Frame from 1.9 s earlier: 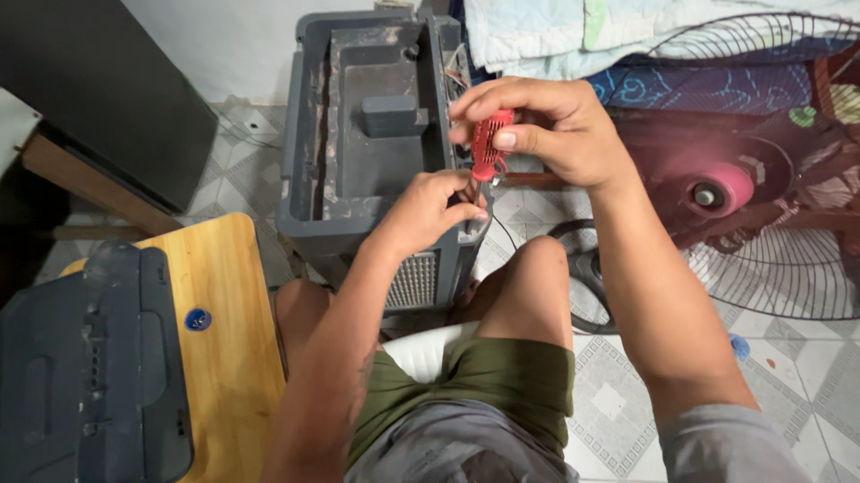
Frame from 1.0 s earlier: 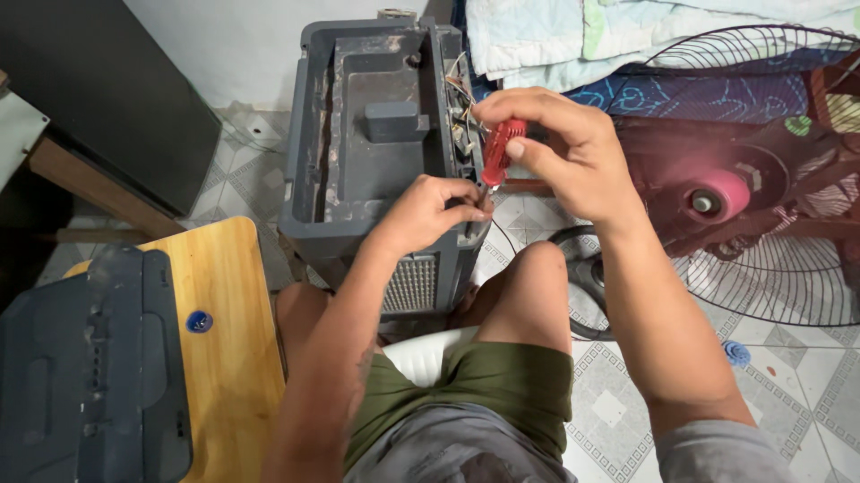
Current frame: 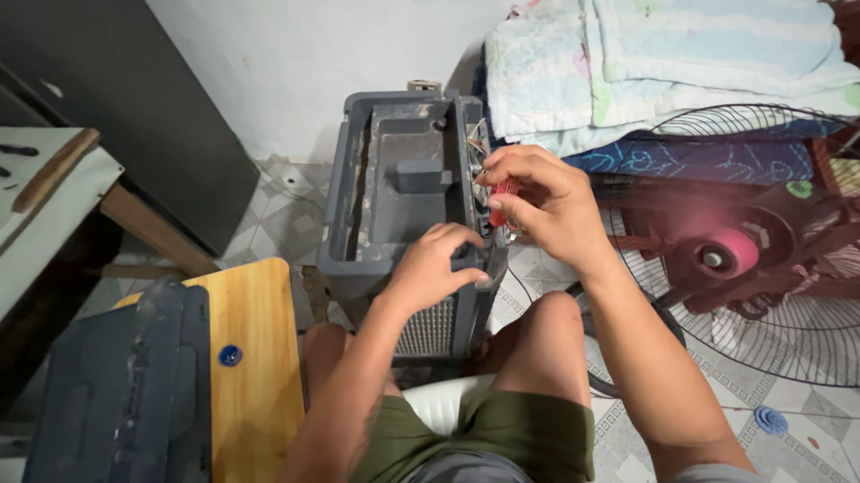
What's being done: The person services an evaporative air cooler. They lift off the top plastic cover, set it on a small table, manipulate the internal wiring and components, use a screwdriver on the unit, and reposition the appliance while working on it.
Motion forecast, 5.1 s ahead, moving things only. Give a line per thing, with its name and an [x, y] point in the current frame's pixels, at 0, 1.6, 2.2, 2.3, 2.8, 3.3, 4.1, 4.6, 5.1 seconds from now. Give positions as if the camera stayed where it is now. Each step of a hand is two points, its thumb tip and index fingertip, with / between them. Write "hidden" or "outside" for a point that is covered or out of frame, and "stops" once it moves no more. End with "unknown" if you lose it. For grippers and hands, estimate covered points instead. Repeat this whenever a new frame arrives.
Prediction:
red-handled screwdriver: [499, 215] [471, 185] [494, 177] [496, 181] [496, 191] [504, 195] stops
left hand: [483, 278]/[478, 247] [481, 235]/[478, 231] [489, 236]/[481, 228] [492, 235]/[488, 224] [492, 238]/[496, 232] [493, 242]/[496, 228] [496, 244]/[488, 231] [492, 238]/[496, 228] [496, 242]/[496, 230]
right hand: [497, 200]/[491, 181] outside [471, 176]/[494, 135] [477, 176]/[496, 137] [491, 187]/[501, 149] [510, 172]/[506, 144] [495, 175]/[516, 132] [502, 174]/[505, 130] [515, 178]/[504, 136]

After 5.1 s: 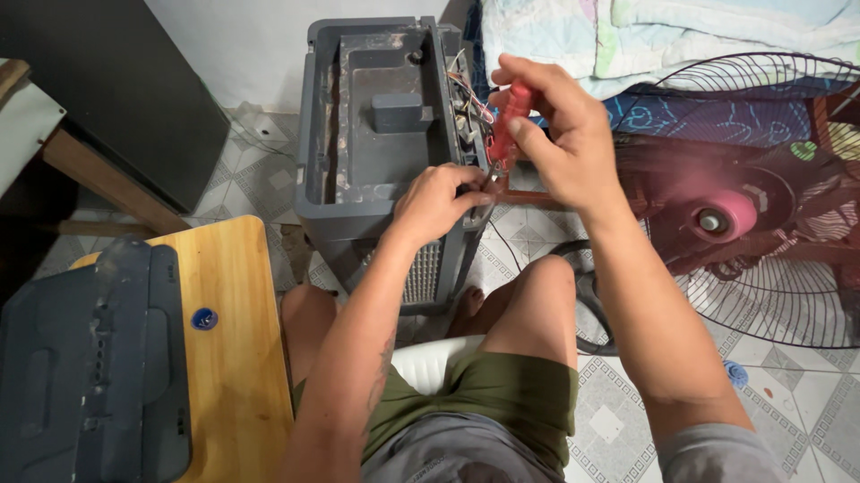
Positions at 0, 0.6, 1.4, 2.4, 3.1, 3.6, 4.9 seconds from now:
red-handled screwdriver: [501, 145] [500, 146] [501, 147] [493, 143] [500, 148] [503, 152] [559, 132]
left hand: [488, 199]/[489, 186] [487, 200]/[486, 185] [486, 195]/[490, 182] [486, 199]/[486, 192] [483, 207]/[483, 190] [491, 211]/[476, 196] [473, 225]/[477, 215]
right hand: [516, 126]/[505, 76] [510, 124]/[503, 70] [498, 122]/[501, 78] [483, 127]/[492, 66] [510, 120]/[500, 65] [499, 129]/[507, 76] [566, 98]/[590, 49]

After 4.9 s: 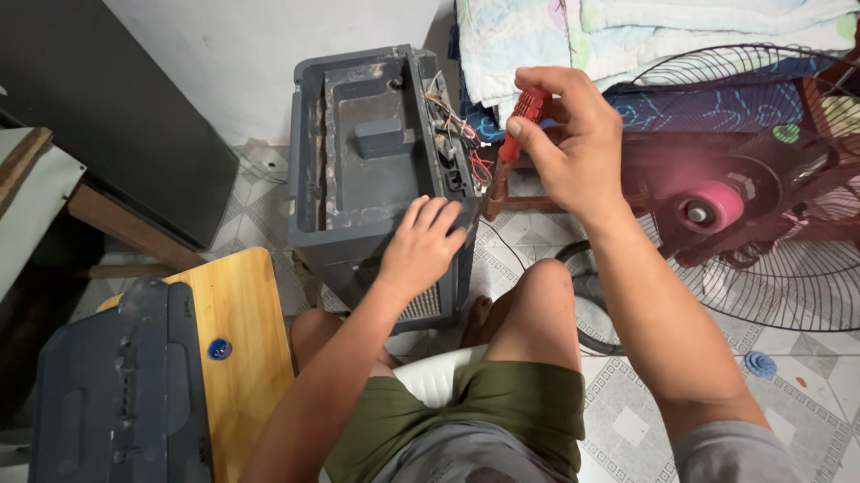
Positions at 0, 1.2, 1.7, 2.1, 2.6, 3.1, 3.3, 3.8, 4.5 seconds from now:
red-handled screwdriver: [511, 149] [497, 163] [491, 161] [376, 201] [243, 326] [319, 314] [323, 315] [243, 274] [464, 147]
left hand: [454, 240]/[458, 229] [469, 226]/[464, 223] [454, 224]/[460, 217] [351, 262]/[350, 256] [233, 363]/[237, 360] [227, 371]/[227, 366] [222, 370]/[221, 364] [250, 294]/[247, 284] [349, 246]/[330, 200]
right hand: [514, 118]/[525, 73] [496, 134]/[501, 89] [491, 132]/[498, 85] [365, 186]/[362, 130] [254, 329]/[226, 329] [256, 351]/[236, 356] [257, 348]/[235, 354] [255, 290]/[222, 265] [473, 158]/[449, 132]

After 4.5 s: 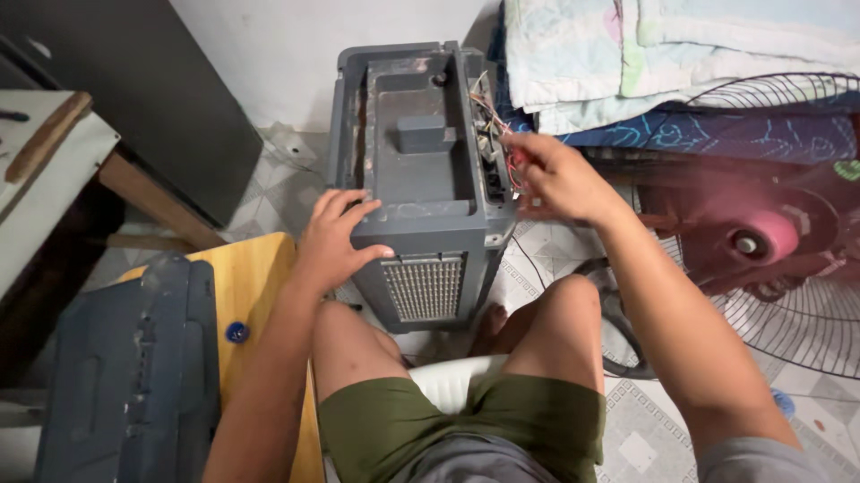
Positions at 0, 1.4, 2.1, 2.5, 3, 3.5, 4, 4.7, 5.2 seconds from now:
red-handled screwdriver: [519, 162] [560, 176] [530, 154] [509, 184] [534, 176] [536, 178] [534, 179] [537, 165] [527, 151]
gray evaporative air cooler: [423, 185] [437, 190] [407, 186] [414, 184] [424, 185] [423, 186] [422, 189] [422, 190] [408, 176]
left hand: [389, 253]/[375, 204] [456, 258]/[425, 217] [393, 261]/[397, 223] [434, 252]/[437, 220] [463, 245]/[464, 218] [410, 223]/[410, 183] [459, 257]/[441, 203] [473, 248]/[452, 201] [485, 215]/[460, 167]
right hand: [527, 175]/[505, 146] [549, 209]/[547, 166] [527, 154]/[523, 142] [514, 200]/[504, 177] [534, 199]/[524, 168] [530, 201]/[523, 168] [529, 198]/[522, 167] [529, 170]/[524, 155] [529, 155]/[520, 134]

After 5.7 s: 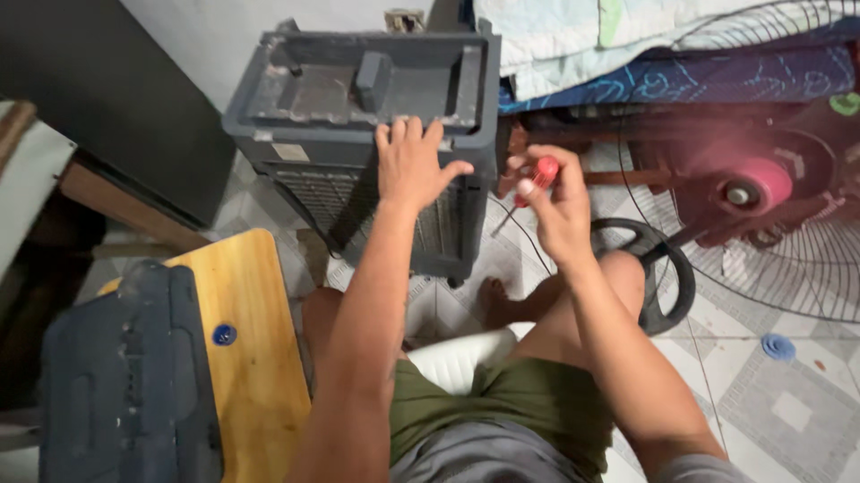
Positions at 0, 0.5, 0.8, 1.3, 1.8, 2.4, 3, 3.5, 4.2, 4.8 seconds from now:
red-handled screwdriver: [527, 195] [541, 218] [547, 238] [512, 260] [519, 248] [476, 132] [474, 132] [474, 116] [469, 102] [474, 77]
gray evaporative air cooler: [370, 148] [371, 135] [371, 138] [371, 138] [371, 139] [363, 156] [366, 156] [355, 148] [360, 145] [363, 129]
left hand: [470, 167]/[436, 123] [474, 161]/[439, 116] [468, 171]/[439, 118] [469, 170]/[437, 117] [458, 177]/[438, 126] [452, 202]/[429, 168] [466, 219]/[452, 173] [409, 172]/[436, 120] [406, 168]/[427, 126] [408, 148]/[429, 101]
right hand: [523, 185]/[533, 152] [531, 234]/[568, 227] [538, 260]/[580, 268] [513, 283]/[528, 272] [522, 268]/[533, 243] [475, 181]/[474, 147] [469, 176]/[472, 144] [459, 157]/[462, 126] [463, 159]/[468, 109] [469, 130]/[474, 87]

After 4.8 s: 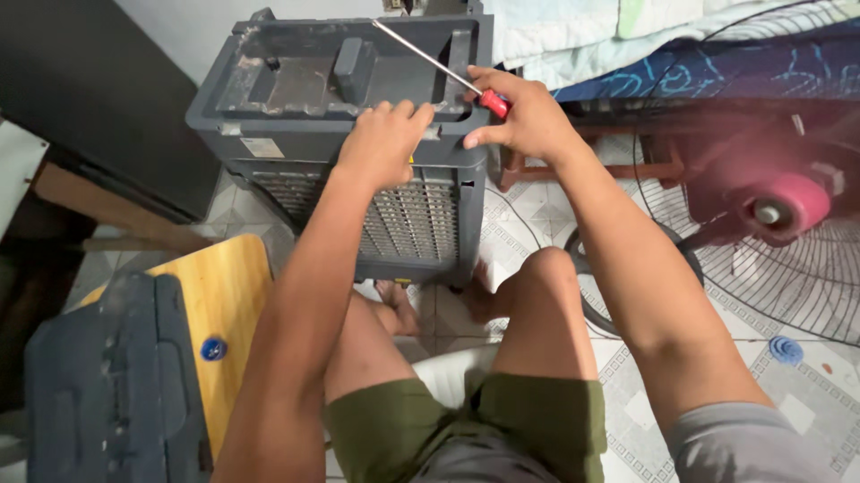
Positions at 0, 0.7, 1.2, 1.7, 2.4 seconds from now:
red-handled screwdriver: [473, 89] [461, 42] [450, 56] [455, 16] [474, 12]
gray evaporative air cooler: [349, 145] [343, 105] [332, 111] [325, 92] [336, 81]
left hand: [400, 165]/[423, 113] [387, 117]/[405, 69] [378, 131]/[397, 82] [377, 96]/[393, 49] [388, 64]/[396, 27]
right hand: [467, 149]/[474, 99] [449, 91]/[455, 54] [441, 112]/[449, 70] [434, 66]/[444, 36] [443, 14]/[462, 28]

